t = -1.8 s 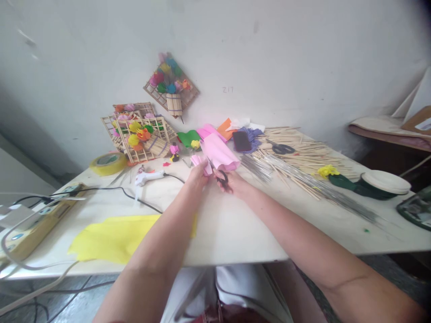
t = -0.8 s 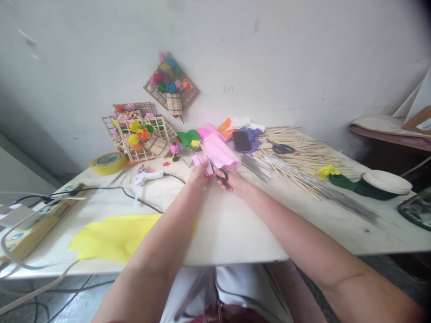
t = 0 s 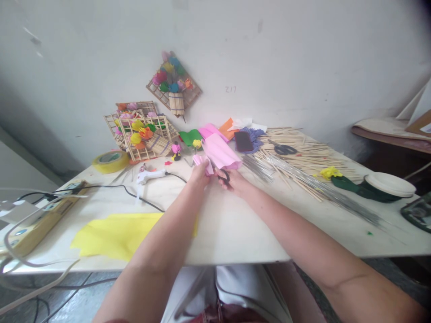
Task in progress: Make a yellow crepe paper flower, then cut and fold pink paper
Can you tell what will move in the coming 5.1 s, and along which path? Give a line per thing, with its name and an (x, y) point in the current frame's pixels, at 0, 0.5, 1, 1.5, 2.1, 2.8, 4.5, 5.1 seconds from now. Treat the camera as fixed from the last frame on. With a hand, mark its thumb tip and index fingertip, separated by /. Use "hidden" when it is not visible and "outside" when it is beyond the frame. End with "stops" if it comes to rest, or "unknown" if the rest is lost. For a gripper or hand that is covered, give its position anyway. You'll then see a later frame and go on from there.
black-handled scissors: (222, 175) (222, 173) (221, 173) (221, 173) (222, 171) (222, 171) (217, 173) (212, 183)
small folded pink paper piece: (203, 162) (203, 162) (202, 162) (200, 163) (202, 162) (201, 163) (175, 156) (191, 154)
left hand: (208, 160)/(207, 160) (210, 160)/(210, 161) (208, 160)/(208, 161) (206, 160)/(205, 160) (208, 159)/(207, 160) (207, 160)/(207, 160) (183, 153)/(185, 160) (194, 149)/(201, 157)
right hand: (215, 168)/(216, 176) (217, 165)/(216, 174) (215, 166)/(217, 173) (215, 166)/(215, 173) (216, 164)/(215, 170) (215, 164)/(216, 171) (215, 178)/(218, 174) (213, 177)/(213, 176)

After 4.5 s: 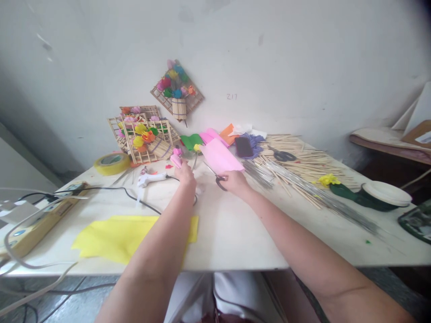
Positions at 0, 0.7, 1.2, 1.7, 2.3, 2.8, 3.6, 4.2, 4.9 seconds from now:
black-handled scissors: (218, 178) (212, 188) (216, 188) (216, 188) (216, 188) (216, 188) (216, 188) (216, 188) (231, 172)
large light pink crepe paper sheet: (222, 157) (222, 157) (222, 157) (222, 157) (222, 157) (216, 157) (210, 144) (212, 134) (205, 132)
small folded pink paper piece: (177, 161) (193, 158) (211, 157) (216, 152) (266, 144) stops
left hand: (185, 158)/(186, 164) (196, 153)/(202, 162) unknown
right hand: (215, 183)/(218, 178) (213, 181)/(213, 180) (210, 171)/(211, 169) (220, 162)/(220, 164) (253, 148)/(258, 150) (224, 165)/(231, 161) (223, 159)/(224, 155) (215, 168)/(219, 168) (235, 179)/(234, 175)

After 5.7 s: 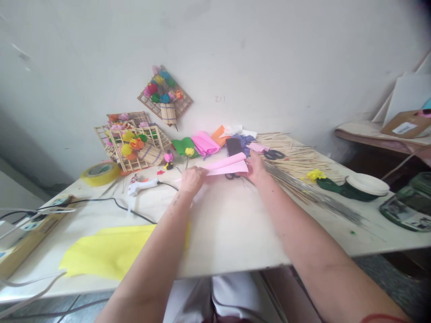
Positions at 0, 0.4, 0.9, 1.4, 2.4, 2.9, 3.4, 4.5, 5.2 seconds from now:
large light pink crepe paper sheet: (227, 165) (225, 167) (210, 175) (209, 180) (205, 173) (204, 175) (205, 178) (204, 175) (199, 177)
left hand: (203, 176)/(208, 176) (211, 180)/(207, 174) (201, 178)/(196, 174) (197, 178)/(198, 174) (202, 178)/(204, 170) (205, 178)/(206, 169) (211, 180)/(210, 171) (210, 178)/(209, 170) (174, 176)/(173, 173)
right hand: (246, 153)/(239, 158) (238, 163)/(237, 163) (224, 168)/(224, 167) unknown

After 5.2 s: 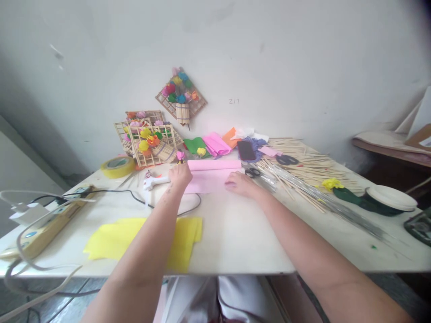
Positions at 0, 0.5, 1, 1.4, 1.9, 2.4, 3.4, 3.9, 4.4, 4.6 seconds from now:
white hot glue gun: (154, 182) (150, 184) (143, 186) (136, 188) (134, 185) (141, 186) stops
yellow crepe paper sheet: (130, 240) (130, 240) (130, 240) (151, 253) (144, 263) (116, 254) stops
left hand: (187, 174)/(186, 171) (177, 182)/(176, 179) unknown
right hand: (227, 188)/(225, 185) (227, 187)/(226, 185) (227, 187)/(225, 185) (227, 187)/(226, 185) (227, 187)/(226, 185) (235, 181)/(230, 180) (240, 182)/(235, 182) (239, 181)/(237, 182) stops

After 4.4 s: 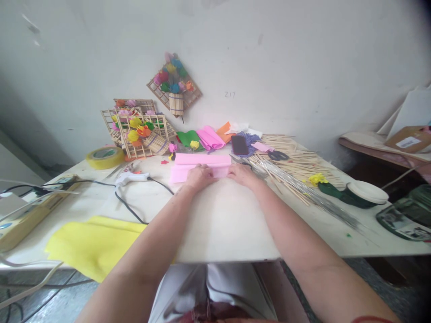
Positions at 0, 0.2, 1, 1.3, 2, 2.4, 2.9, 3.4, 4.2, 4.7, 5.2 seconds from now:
left hand: (217, 179)/(212, 176) (215, 177)/(212, 176) (192, 171)/(185, 177) (196, 168)/(196, 168) (215, 174)/(213, 176) (217, 176)/(213, 177) (232, 183)/(229, 184) (217, 173)/(214, 174) (207, 176)/(204, 173) (204, 179)/(204, 177) (202, 180)/(206, 177)
right hand: (228, 175)/(228, 176) (228, 174)/(230, 176) (230, 174)/(230, 176) (229, 174)/(230, 176) (228, 176)/(229, 177) (226, 178)/(227, 177) (230, 175)/(227, 176) (227, 176)/(229, 177) (231, 173)/(232, 174) (227, 167)/(220, 157) (219, 166)/(214, 158)

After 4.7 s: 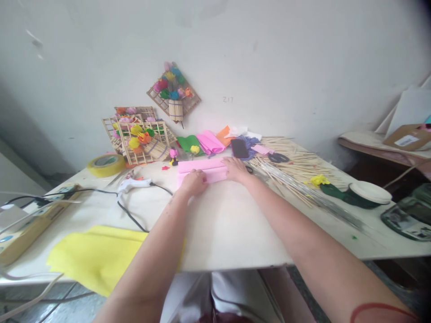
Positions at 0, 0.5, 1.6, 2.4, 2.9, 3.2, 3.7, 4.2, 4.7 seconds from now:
large light pink crepe paper sheet: (205, 170) (203, 172) (223, 172) (220, 171) (220, 169) stops
right hand: (228, 171)/(221, 161) (220, 170)/(215, 163) (229, 164)/(225, 162) (222, 166)/(217, 161) (221, 153)/(222, 153) (216, 160)/(214, 155) (215, 183)/(214, 183) (218, 182)/(218, 182) (214, 183)/(215, 185)

